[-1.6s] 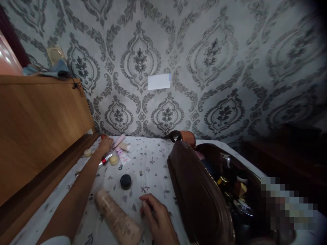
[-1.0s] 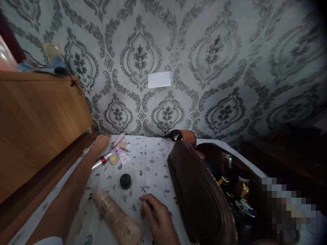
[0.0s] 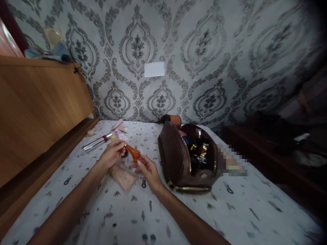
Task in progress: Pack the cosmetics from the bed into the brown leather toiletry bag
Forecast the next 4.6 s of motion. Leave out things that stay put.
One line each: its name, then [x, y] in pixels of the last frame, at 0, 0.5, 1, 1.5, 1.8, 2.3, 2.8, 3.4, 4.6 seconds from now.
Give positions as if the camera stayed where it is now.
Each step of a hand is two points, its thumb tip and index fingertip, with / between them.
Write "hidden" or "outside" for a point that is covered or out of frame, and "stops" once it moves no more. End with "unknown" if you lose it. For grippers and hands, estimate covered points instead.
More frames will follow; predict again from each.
orange glass perfume bottle: [134, 152] [137, 160] [139, 166] [139, 171] [140, 170] [141, 169] [146, 187] [161, 199] [199, 202]
left hand: [127, 143]/[125, 143] [132, 151]/[129, 152] [133, 157]/[132, 156] [135, 158]/[135, 155] [143, 167]/[142, 157] [144, 176]/[140, 152] [147, 191]/[147, 158] [147, 182]/[155, 168] [177, 164]/[194, 155]
right hand: [138, 160]/[137, 155] [139, 171]/[142, 160] [146, 174]/[145, 167] [149, 175]/[145, 171] [149, 181]/[149, 175] [148, 176]/[148, 179] [154, 176]/[148, 171] [166, 183]/[166, 187] [217, 187]/[216, 194]

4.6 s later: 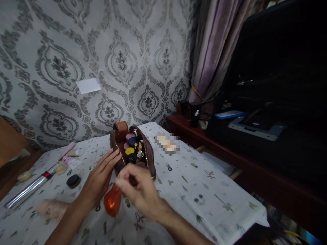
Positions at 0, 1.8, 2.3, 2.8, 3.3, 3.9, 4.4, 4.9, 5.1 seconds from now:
orange glass perfume bottle: [113, 199] hidden hidden [120, 145] stops
left hand: [112, 170]/[121, 156] [111, 170]/[123, 155] [111, 169]/[123, 155] [112, 169]/[123, 155] [112, 169]/[122, 155] [111, 169]/[124, 154] [57, 177]/[63, 165] [29, 195]/[30, 193] [30, 189]/[29, 194]
right hand: [116, 179]/[121, 185] [114, 134]/[116, 133] [114, 135]/[116, 134] [112, 124]/[111, 124] [126, 154]/[128, 162] [130, 168]/[124, 169] [84, 213]/[80, 224] [81, 214]/[84, 224] [83, 211]/[87, 222]

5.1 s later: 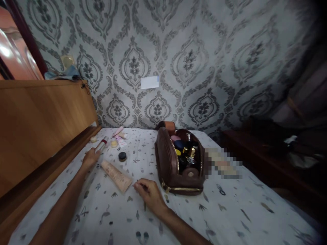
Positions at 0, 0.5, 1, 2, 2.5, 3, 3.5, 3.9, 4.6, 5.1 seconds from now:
silver bottle with red band: [100, 146] [132, 153] [145, 160] [139, 162] [142, 162] [212, 147] [224, 157] [197, 148] [172, 138] [172, 130]
left hand: [99, 150]/[98, 152] [129, 156]/[132, 158] [145, 167]/[147, 164] [140, 151]/[140, 147] [135, 141]/[144, 143] [166, 152]/[181, 150] [163, 150]/[175, 147] [163, 151]/[175, 146] [164, 152]/[177, 147] [164, 152]/[178, 148]
right hand: [134, 184]/[135, 194] [141, 176]/[136, 178] [139, 177]/[140, 173] [138, 181]/[142, 179] [148, 174]/[142, 177] [220, 160]/[208, 163] [226, 155]/[224, 151] [191, 147]/[188, 141] [170, 130]/[172, 127] [171, 131]/[170, 128]

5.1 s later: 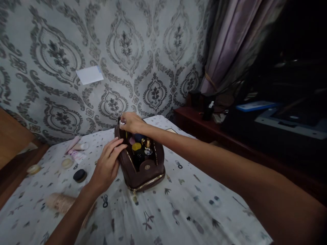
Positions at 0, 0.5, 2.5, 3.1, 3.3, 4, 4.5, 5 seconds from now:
silver bottle with red band: [123, 126] [126, 141] hidden hidden hidden hidden hidden hidden
small round black jar: [80, 176] [80, 176] [80, 176] [80, 176] [80, 175] [80, 179] [88, 180] [93, 184]
left hand: [116, 156]/[128, 146] [116, 156]/[127, 147] [113, 169]/[122, 152] [78, 179]/[78, 170] [76, 182]/[79, 173] [80, 183]/[78, 175] [88, 188]/[90, 173] [92, 192]/[97, 176]
right hand: [122, 127]/[122, 124] [127, 141]/[123, 135] unknown

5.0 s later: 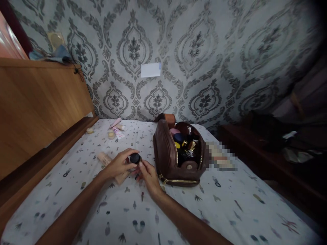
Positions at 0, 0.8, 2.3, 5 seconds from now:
small round black jar: [135, 159] [138, 160] [173, 119] hidden
left hand: [135, 164]/[140, 154] [135, 167]/[140, 155] [140, 160]/[139, 153] [138, 167]/[140, 162]
right hand: [139, 162]/[134, 164] [137, 163]/[138, 157] [170, 122]/[172, 121] unknown

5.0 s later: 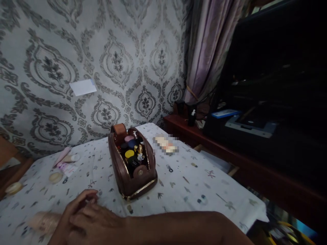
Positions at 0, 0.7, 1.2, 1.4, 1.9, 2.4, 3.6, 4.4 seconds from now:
beige cosmetic tube: [49, 223] [67, 228] [63, 228] [64, 227] [63, 225] [68, 226] [73, 219] [77, 218]
left hand: [91, 204]/[95, 195] [66, 195]/[67, 192] [53, 196]/[53, 196] [50, 195]/[49, 195] [39, 196]/[42, 194] [7, 210]/[7, 211] [54, 184]/[54, 180] [81, 161]/[80, 156]

